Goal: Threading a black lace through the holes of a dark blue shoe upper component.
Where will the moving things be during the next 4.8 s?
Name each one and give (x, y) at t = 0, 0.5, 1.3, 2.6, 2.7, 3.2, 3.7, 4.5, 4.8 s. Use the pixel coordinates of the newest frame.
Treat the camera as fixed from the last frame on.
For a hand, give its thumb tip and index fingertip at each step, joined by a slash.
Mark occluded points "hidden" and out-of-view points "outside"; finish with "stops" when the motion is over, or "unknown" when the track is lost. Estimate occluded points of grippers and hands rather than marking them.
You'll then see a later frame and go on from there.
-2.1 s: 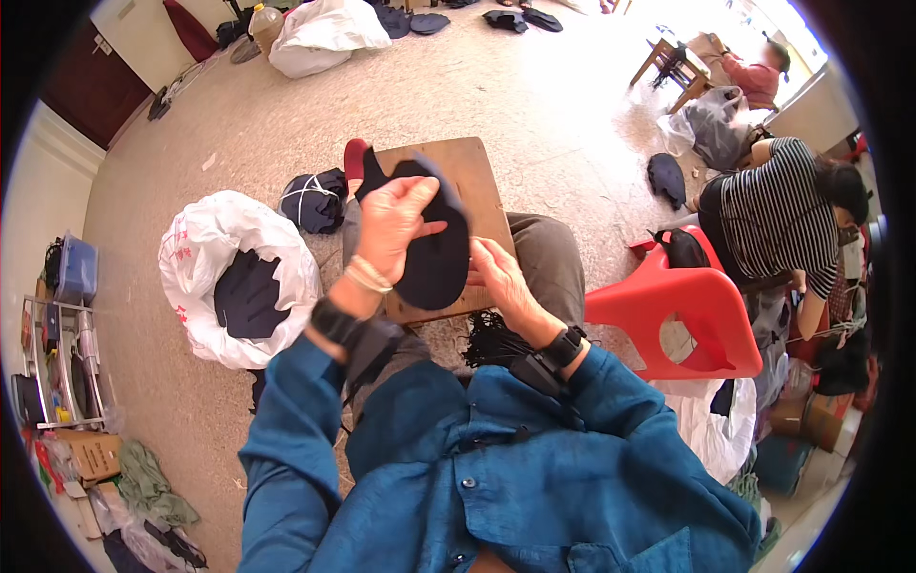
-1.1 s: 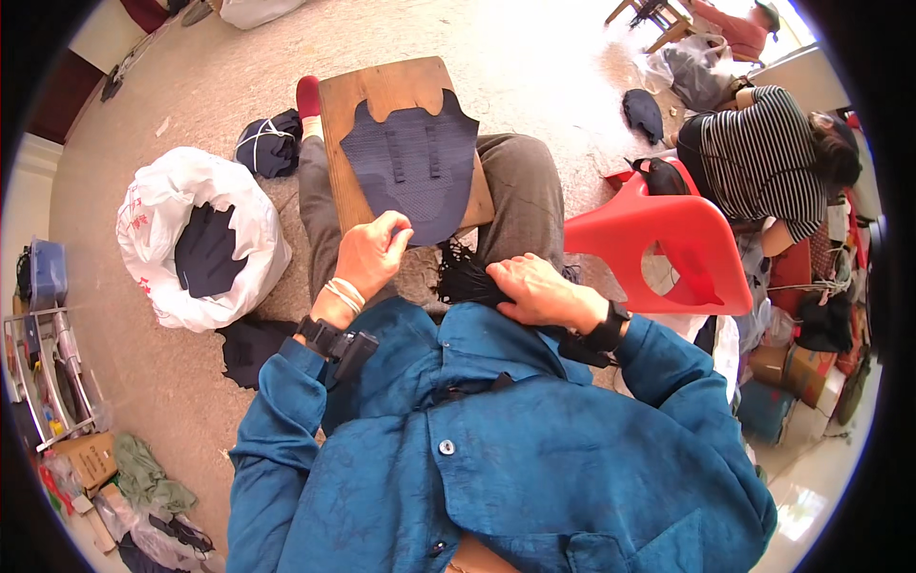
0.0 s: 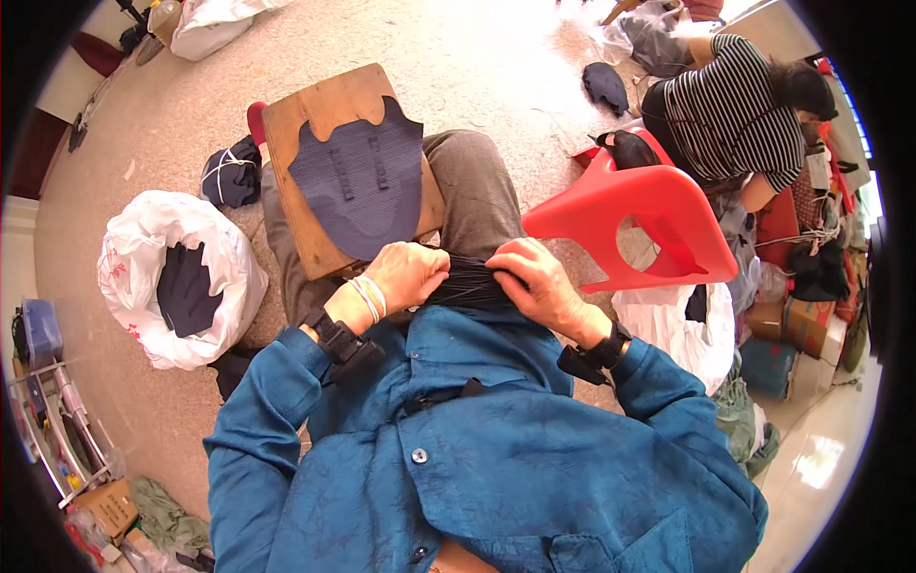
single black lace: hidden hidden (347, 250) (410, 268) (387, 269) (392, 280) (392, 262) (372, 278) (384, 241)
bundle of black laces: (469, 282) (479, 284) (453, 278) (468, 285) (469, 286) (447, 286) stops
left hand: (444, 278)/(442, 268) (463, 279)/(453, 272) (229, 261)/(223, 275) (356, 258)/(352, 291) (295, 241)/(290, 283) (388, 285)/(372, 300) (400, 289)/(396, 297) (388, 281)/(390, 265) (354, 242)/(369, 237)
right hand: (501, 278)/(495, 264) (505, 276)/(502, 268) (482, 247)/(481, 259) (464, 289)/(465, 282) (468, 291)/(467, 285) (416, 276)/(393, 279) (396, 233)/(382, 241) (376, 286)/(380, 281) (394, 188)/(391, 195)

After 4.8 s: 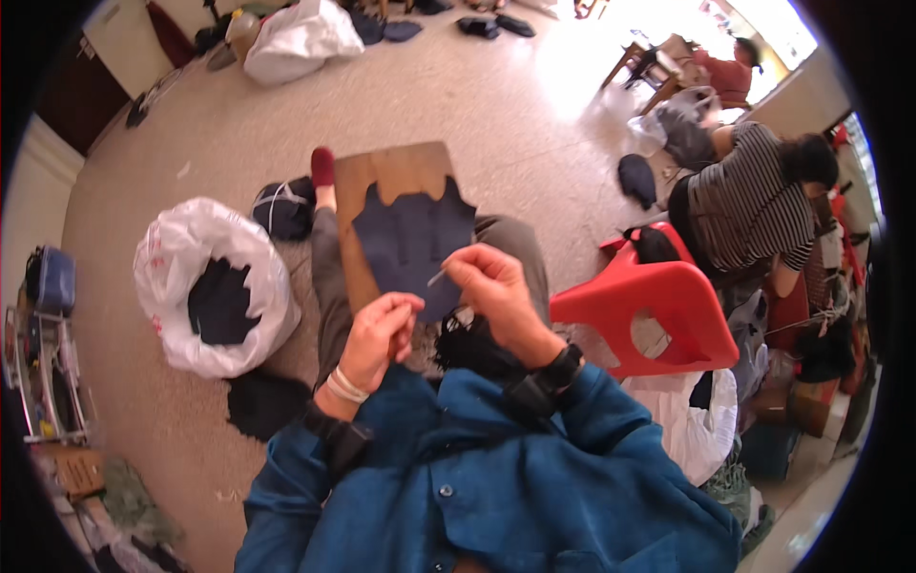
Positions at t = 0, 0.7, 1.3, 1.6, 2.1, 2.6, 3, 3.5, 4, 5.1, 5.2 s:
single black lace: (434, 308) (423, 312) (432, 313) (429, 241) (417, 267) (418, 269) stops
metal lacing needle: (437, 276) (410, 299) (380, 291) (404, 239) (405, 266) (405, 267) (409, 270) (410, 277) (408, 276) (402, 270) (403, 270)
left hand: (406, 303)/(419, 302) (407, 308)/(413, 312) (366, 287)/(370, 284) (374, 237)/(391, 235) (383, 264)/(401, 263) (386, 263)/(402, 263) (394, 267)/(401, 267) stops
right hand: (451, 265)/(447, 270) (438, 308)/(424, 299) (439, 289)/(430, 291) (439, 247)/(430, 240) (426, 271)/(422, 269) (425, 275)/(421, 272) (424, 276)/(426, 274) (427, 282)/(429, 279) (426, 283)/(430, 278) (421, 281)/(422, 278) (422, 281)/(423, 277)

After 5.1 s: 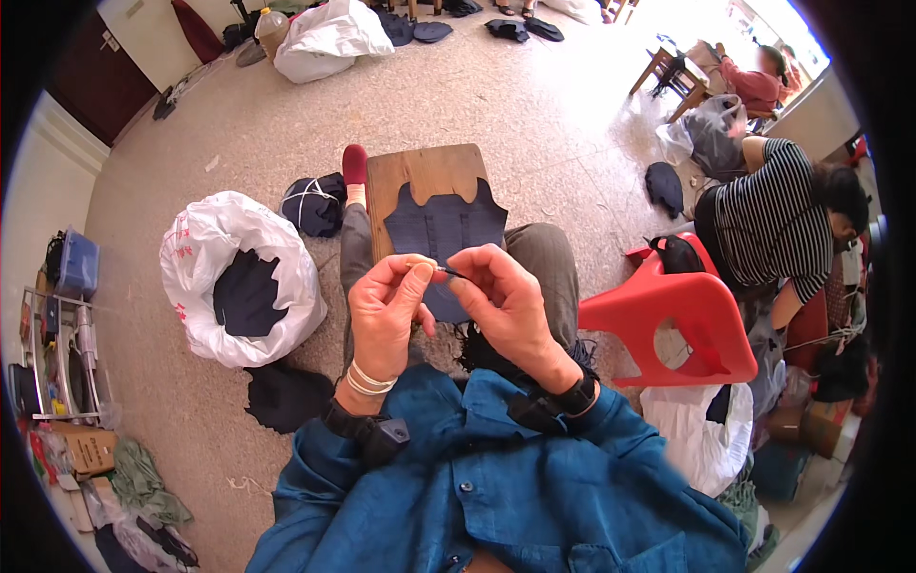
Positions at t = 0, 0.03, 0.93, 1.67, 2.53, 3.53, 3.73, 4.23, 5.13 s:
single black lace: (452, 272) (453, 273) (454, 281) (447, 307) (483, 332) (407, 302) (405, 304) (420, 301) (415, 316)
metal lacing needle: (438, 266) (439, 267) (447, 278) (455, 238) (635, 264) (402, 277) (404, 289) (432, 282) (428, 274)
left hand: (426, 268)/(433, 269) (425, 267)/(433, 268) (435, 273)/(438, 273) (429, 297)/(436, 322) (309, 292)/(328, 287) (384, 267)/(433, 280) (389, 274)/(433, 296) (386, 304)/(388, 273) (398, 306)/(402, 300)
right hand: (456, 279)/(458, 276) (457, 278)/(458, 275) (457, 290)/(458, 282) (455, 267)/(448, 255) (631, 271)/(627, 270) (403, 304)/(398, 293) (407, 307)/(404, 298) (422, 307)/(418, 309) (413, 301)/(412, 304)

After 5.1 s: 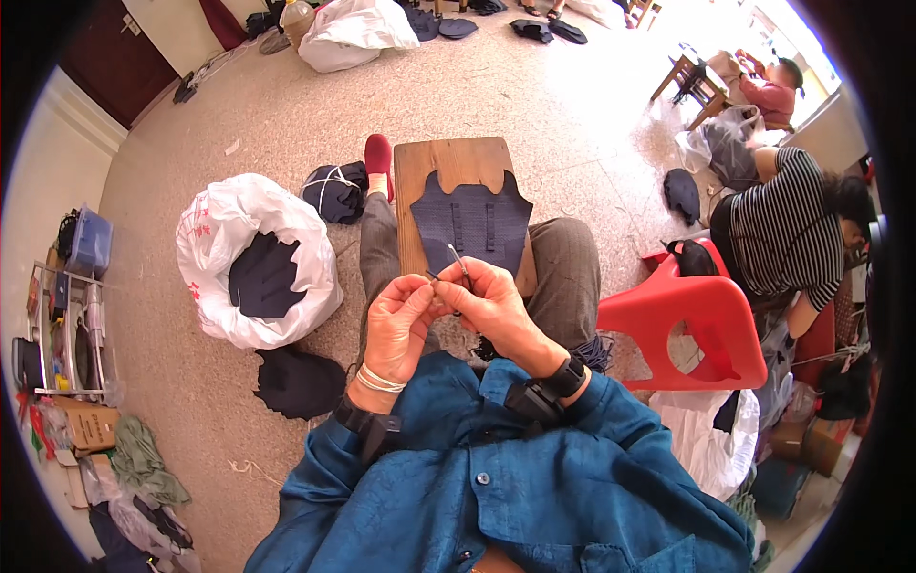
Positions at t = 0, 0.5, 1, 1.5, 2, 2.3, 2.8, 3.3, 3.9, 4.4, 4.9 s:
single black lace: (441, 298) (452, 329) (451, 332) (446, 325) (446, 330) (445, 325) (448, 328) (451, 327) (453, 325) (458, 332) (458, 334)
metal lacing needle: (457, 256) (464, 259) (456, 266) (445, 282) (456, 268) (452, 268) (452, 266) (449, 275) (452, 270) stops
left hand: (424, 287)/(428, 282) (404, 277)/(410, 273) (413, 279)/(420, 279) (423, 282)/(420, 282) (424, 282)/(424, 280) (425, 286)/(423, 282) (420, 285)/(418, 283) (421, 285)/(422, 286) (426, 281)/(429, 283) stops
right hand: (440, 282)/(438, 286) (446, 280)/(442, 283) (441, 289)/(442, 294) (446, 297)/(450, 299) (443, 293)/(447, 301) (442, 295)/(446, 296) (447, 295)/(448, 297) (444, 298)/(449, 300) (451, 295)/(454, 298) stops

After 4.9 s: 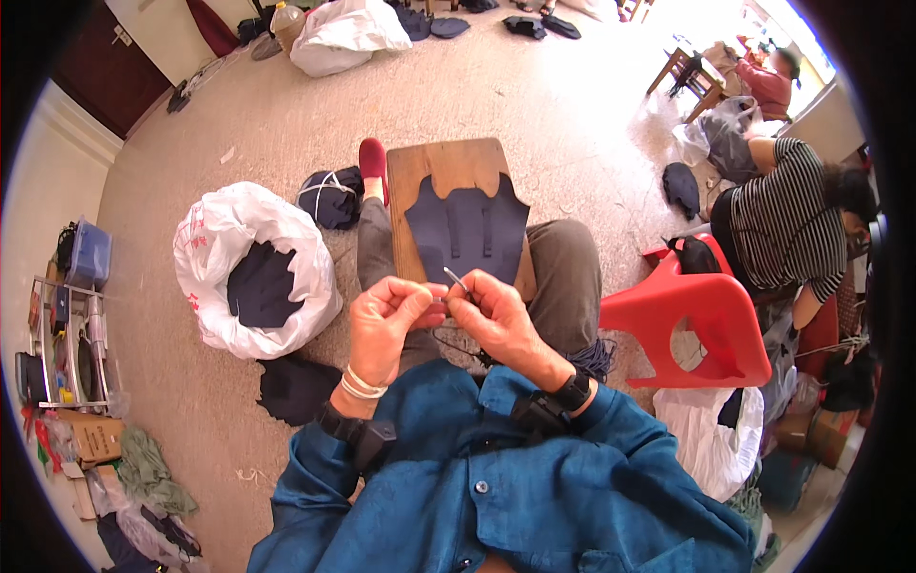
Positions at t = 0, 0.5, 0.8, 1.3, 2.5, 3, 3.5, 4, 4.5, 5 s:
single black lace: (455, 345) (457, 346) (436, 291) (477, 211) (455, 254) (452, 252) (449, 253) (453, 252) (477, 252) (479, 252)
metal lacing needle: (454, 276) (448, 282) (495, 245) (566, 187) (459, 246) (454, 247) (455, 247) (453, 247) hidden hidden
metal lacing needle: (437, 298) (438, 300) (434, 254) (429, 189) hidden hidden hidden hidden (488, 252) (486, 252)
left hand: (424, 291)/(426, 295) (427, 293)/(429, 298) (370, 205)/(379, 198) (416, 190)/(422, 186) (440, 260)/(441, 255) (443, 254)/(442, 248) (438, 255)/(434, 255) (447, 254)/(443, 253) (465, 256)/(464, 245) (472, 262)/(471, 248)
right hand: (450, 301)/(455, 305) (446, 303)/(451, 306) (534, 229)/(513, 241) (584, 190)/(571, 199) (468, 247)/(466, 246) (465, 247)/(459, 244) (466, 248)/(458, 243) (467, 247)/(463, 245) (500, 251)/(500, 250) (496, 254)/(498, 252)

